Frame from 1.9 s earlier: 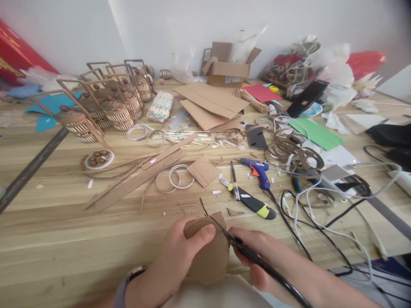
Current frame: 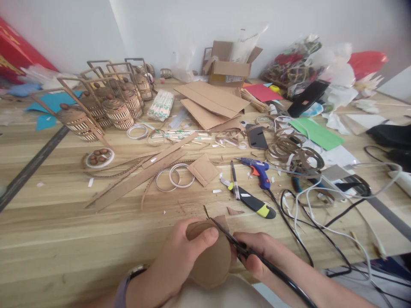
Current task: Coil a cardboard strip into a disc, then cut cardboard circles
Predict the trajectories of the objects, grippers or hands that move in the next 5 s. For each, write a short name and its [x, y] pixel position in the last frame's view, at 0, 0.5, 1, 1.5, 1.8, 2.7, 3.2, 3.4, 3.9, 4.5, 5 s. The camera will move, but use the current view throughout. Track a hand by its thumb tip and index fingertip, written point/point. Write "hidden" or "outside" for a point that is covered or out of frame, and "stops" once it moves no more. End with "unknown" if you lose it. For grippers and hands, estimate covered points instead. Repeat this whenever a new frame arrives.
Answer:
brown cardboard circle: [211, 256] [211, 257] [207, 242] [204, 242] [205, 244] [207, 247] [208, 248] [208, 249] [209, 251] [205, 245] [206, 246]
black scissors: [243, 249] [242, 248] [241, 241] [237, 242] [237, 242] [237, 244] stops
left hand: [215, 227]/[207, 223] [214, 228]/[206, 223] [216, 216]/[213, 213] [210, 216]/[207, 215] [212, 220]/[208, 218] [213, 221]/[210, 218] [213, 224]/[210, 222] [214, 224]/[210, 222] [215, 226]/[211, 224] [211, 218]/[206, 218] [210, 219]/[208, 223]
right hand: [249, 263]/[245, 268] [249, 262]/[246, 271] [235, 248]/[235, 259] [231, 255]/[231, 256] [237, 254]/[232, 258] [238, 253]/[236, 261] [237, 250]/[239, 263] [239, 254]/[240, 264] [238, 254]/[244, 265] [239, 254]/[232, 262] [239, 254]/[239, 263]

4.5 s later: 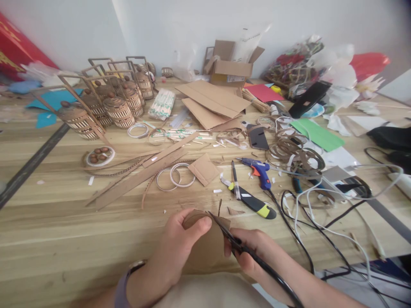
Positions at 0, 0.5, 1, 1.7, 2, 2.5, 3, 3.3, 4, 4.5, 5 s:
brown cardboard circle: [206, 245] [207, 245] [208, 249] [207, 246] [202, 239] [203, 241] [204, 242] [204, 243] [204, 243] [198, 236] [205, 253]
black scissors: [239, 245] [239, 245] [240, 247] [240, 245] [237, 241] [237, 243] [238, 245] [238, 246] [240, 246] [262, 222] [234, 210]
left hand: [212, 217]/[207, 217] [211, 219]/[209, 222] [212, 223]/[209, 227] [213, 221]/[211, 216] [211, 213]/[210, 210] [211, 216]/[208, 210] [212, 217]/[208, 211] [213, 218]/[212, 211] [214, 222]/[208, 216] [206, 214]/[201, 210] [215, 231]/[210, 223]
right hand: [241, 254]/[232, 262] [241, 254]/[240, 263] [238, 256]/[241, 266] [238, 255]/[243, 265] [233, 250]/[232, 260] [239, 251]/[226, 260] [236, 252]/[233, 262] [236, 250]/[236, 265] [236, 255]/[242, 269] [240, 240]/[236, 229] [219, 211]/[216, 208]

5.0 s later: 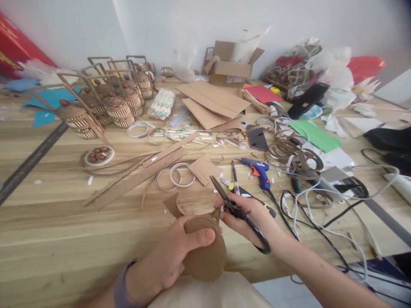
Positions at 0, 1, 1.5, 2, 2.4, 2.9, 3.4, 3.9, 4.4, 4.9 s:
brown cardboard circle: [207, 252] [205, 243] [207, 247] [208, 248] [209, 249] [209, 251] [210, 252] [210, 254] [207, 247] [202, 244]
black scissors: [235, 210] [244, 240] [239, 240] [239, 244] [239, 245] [239, 245] [240, 246] [241, 247] [240, 243] [234, 243]
left hand: [217, 230]/[211, 223] [213, 221]/[206, 213] [216, 226]/[213, 221] [215, 226]/[210, 221] [215, 227]/[211, 222] [217, 229]/[214, 224] [218, 231]/[217, 228] [220, 233]/[220, 229] [216, 227]/[211, 218] [212, 221]/[206, 214]
right hand: [220, 211]/[217, 208] [230, 262]/[234, 255] [241, 256]/[238, 254] [240, 257]/[236, 260] [232, 268]/[238, 263] [237, 262]/[237, 264] [242, 261]/[242, 267] [241, 266]/[243, 268] [234, 256]/[238, 257] [231, 258]/[225, 256]

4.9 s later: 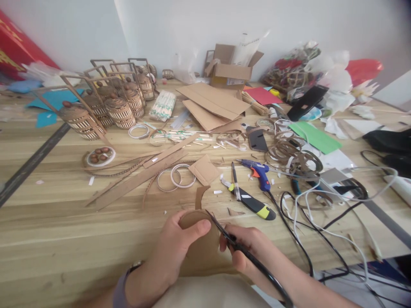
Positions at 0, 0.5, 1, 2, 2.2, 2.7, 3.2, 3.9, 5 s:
brown cardboard circle: [202, 245] [201, 245] [203, 248] [204, 250] [203, 250] [203, 252] [202, 251] [204, 255] [205, 242]
left hand: [211, 221]/[206, 215] [212, 226]/[207, 219] [212, 227]/[206, 220] [214, 229]/[204, 220] [214, 230]/[204, 219] [213, 231]/[203, 221] [213, 229]/[202, 221] [217, 235]/[217, 239] [214, 223]/[210, 217]
right hand: [231, 258]/[225, 257] [229, 251]/[229, 259] [229, 251]/[234, 260] [230, 254]/[241, 264] [231, 254]/[241, 264] [231, 257]/[243, 266] [231, 257]/[243, 266] [230, 260]/[235, 266] [230, 248]/[237, 257]

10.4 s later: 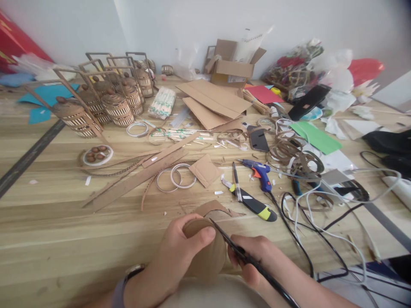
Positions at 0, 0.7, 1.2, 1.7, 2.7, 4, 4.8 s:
brown cardboard circle: [209, 252] [209, 256] [210, 262] [211, 266] [207, 251] [208, 260] [208, 263]
black scissors: [241, 253] [242, 254] [244, 257] [246, 261] [242, 256] [242, 260] [242, 261]
left hand: [213, 228]/[208, 224] [216, 234]/[214, 232] [218, 238]/[213, 233] [220, 243]/[214, 235] [216, 230]/[211, 225] [217, 237]/[208, 227] [219, 241]/[212, 234]
right hand: [226, 264]/[240, 270] [243, 269]/[243, 273] [227, 285]/[241, 278] [252, 298]/[242, 279] [222, 273]/[233, 268] [247, 297]/[238, 278] [222, 276]/[238, 278]

